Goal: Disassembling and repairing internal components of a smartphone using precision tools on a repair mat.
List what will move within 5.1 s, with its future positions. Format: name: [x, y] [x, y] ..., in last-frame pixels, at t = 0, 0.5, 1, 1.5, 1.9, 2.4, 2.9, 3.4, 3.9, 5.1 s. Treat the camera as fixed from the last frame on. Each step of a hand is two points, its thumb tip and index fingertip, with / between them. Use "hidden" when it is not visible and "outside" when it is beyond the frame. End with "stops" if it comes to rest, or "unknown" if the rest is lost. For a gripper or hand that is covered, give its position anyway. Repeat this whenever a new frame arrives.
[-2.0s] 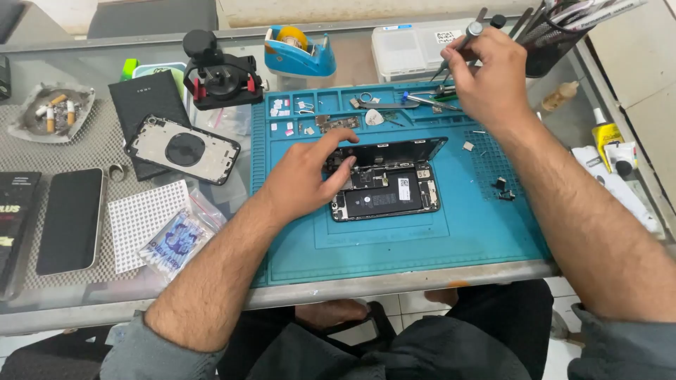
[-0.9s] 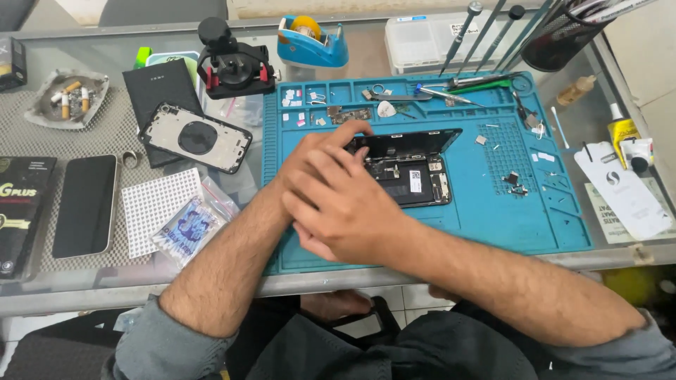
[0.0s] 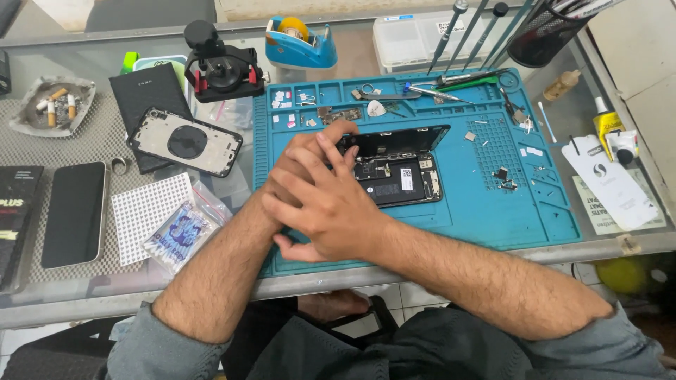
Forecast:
black spudger: [472, 76] [472, 76] [472, 76] [472, 76] [472, 76] [473, 76] [490, 64] [545, 104] [455, 195] [447, 190]
right hand: [277, 233]/[272, 202] [283, 227]/[275, 204] [280, 224]/[273, 204] [289, 206]/[275, 198] [416, 89]/[419, 87] [475, 86]/[471, 70] [496, 67]/[490, 62] [538, 108]/[549, 92] [459, 202]/[455, 191] [456, 196]/[452, 189]

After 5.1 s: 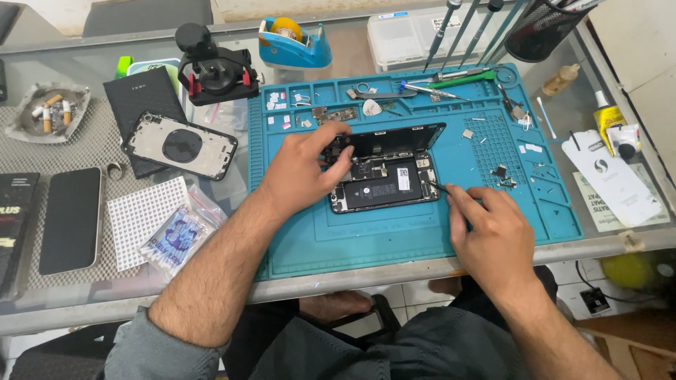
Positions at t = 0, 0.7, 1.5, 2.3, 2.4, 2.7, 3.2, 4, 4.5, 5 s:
left hand: [348, 151]/[351, 134] [349, 151]/[352, 134] [350, 152]/[352, 134] [348, 151]/[353, 134] [348, 152]/[352, 134] [348, 152]/[353, 135] [348, 152]/[353, 135] [347, 153]/[352, 132] [355, 160]/[359, 135] [367, 193]/[356, 137]

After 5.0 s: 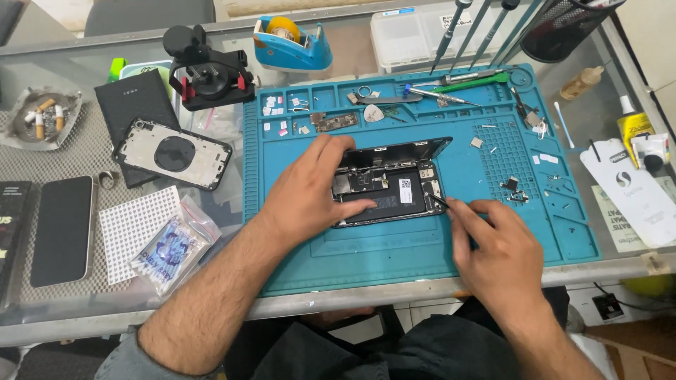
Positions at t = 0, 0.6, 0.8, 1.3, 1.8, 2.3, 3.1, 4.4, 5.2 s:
black spudger: [446, 203] [446, 204] [447, 204] [448, 204] [448, 204] [448, 204] [524, 105] hidden hidden
metal tweezers: hidden hidden hidden hidden hidden hidden hidden [410, 98] [476, 37]
right hand: [456, 213]/[449, 204] [455, 210]/[449, 203] [456, 210]/[449, 202] [456, 210]/[449, 203] [457, 210]/[450, 201] [458, 210]/[452, 203] [518, 112]/[513, 96] [434, 86]/[430, 91] outside

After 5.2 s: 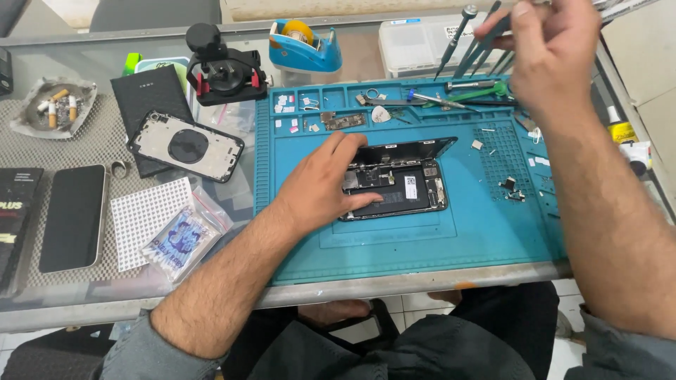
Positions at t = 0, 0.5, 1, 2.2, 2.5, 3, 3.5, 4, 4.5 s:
metal tweezers: [484, 44] [475, 205] [456, 208] [442, 201] stops
right hand: outside [466, 212]/[458, 191] [465, 220]/[454, 206] [457, 223]/[444, 202] [446, 217]/[441, 200] stops

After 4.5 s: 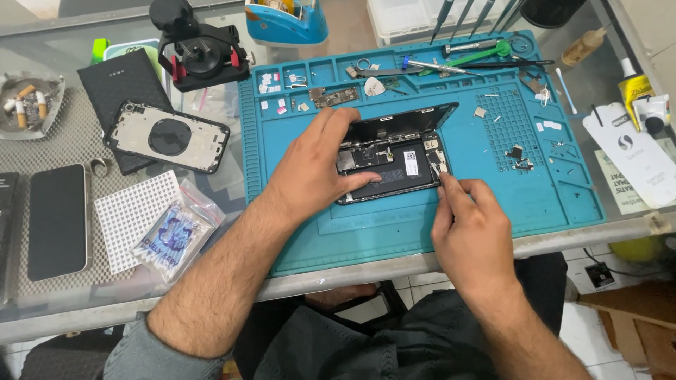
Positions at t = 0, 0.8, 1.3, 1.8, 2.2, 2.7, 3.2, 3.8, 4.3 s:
metal tweezers: [441, 175] [442, 177] [440, 180] [461, 174] [486, 149] [474, 151] [535, 109] [531, 80] [527, 86]
small metal bracket: [441, 160] [441, 160] [431, 166] [445, 151] [451, 150] [451, 146] [485, 129] [489, 97] [510, 102]
right hand: [445, 190]/[443, 175] [446, 190]/[442, 175] [440, 187]/[436, 174] [463, 183]/[460, 169] [477, 162]/[477, 140] [459, 163]/[450, 142] [494, 135]/[494, 139] [498, 100]/[494, 94] [520, 101]/[512, 95]

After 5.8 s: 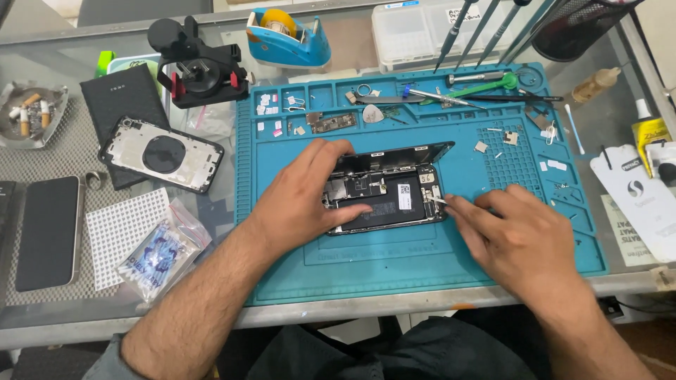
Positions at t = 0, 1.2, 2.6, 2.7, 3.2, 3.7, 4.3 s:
metal tweezers: [450, 204] [587, 250] [443, 209] [443, 209] [485, 185] [475, 185] [447, 199]
left hand: [368, 211]/[352, 155] [366, 209]/[352, 155] [361, 201]/[353, 151] [361, 200]/[353, 151] [364, 200]/[351, 152] stops
right hand: [455, 208]/[450, 201] [624, 248]/[616, 234] [435, 221]/[431, 201] [436, 220]/[430, 200] [468, 182]/[457, 170] [451, 183]/[460, 187] [452, 209]/[430, 194]

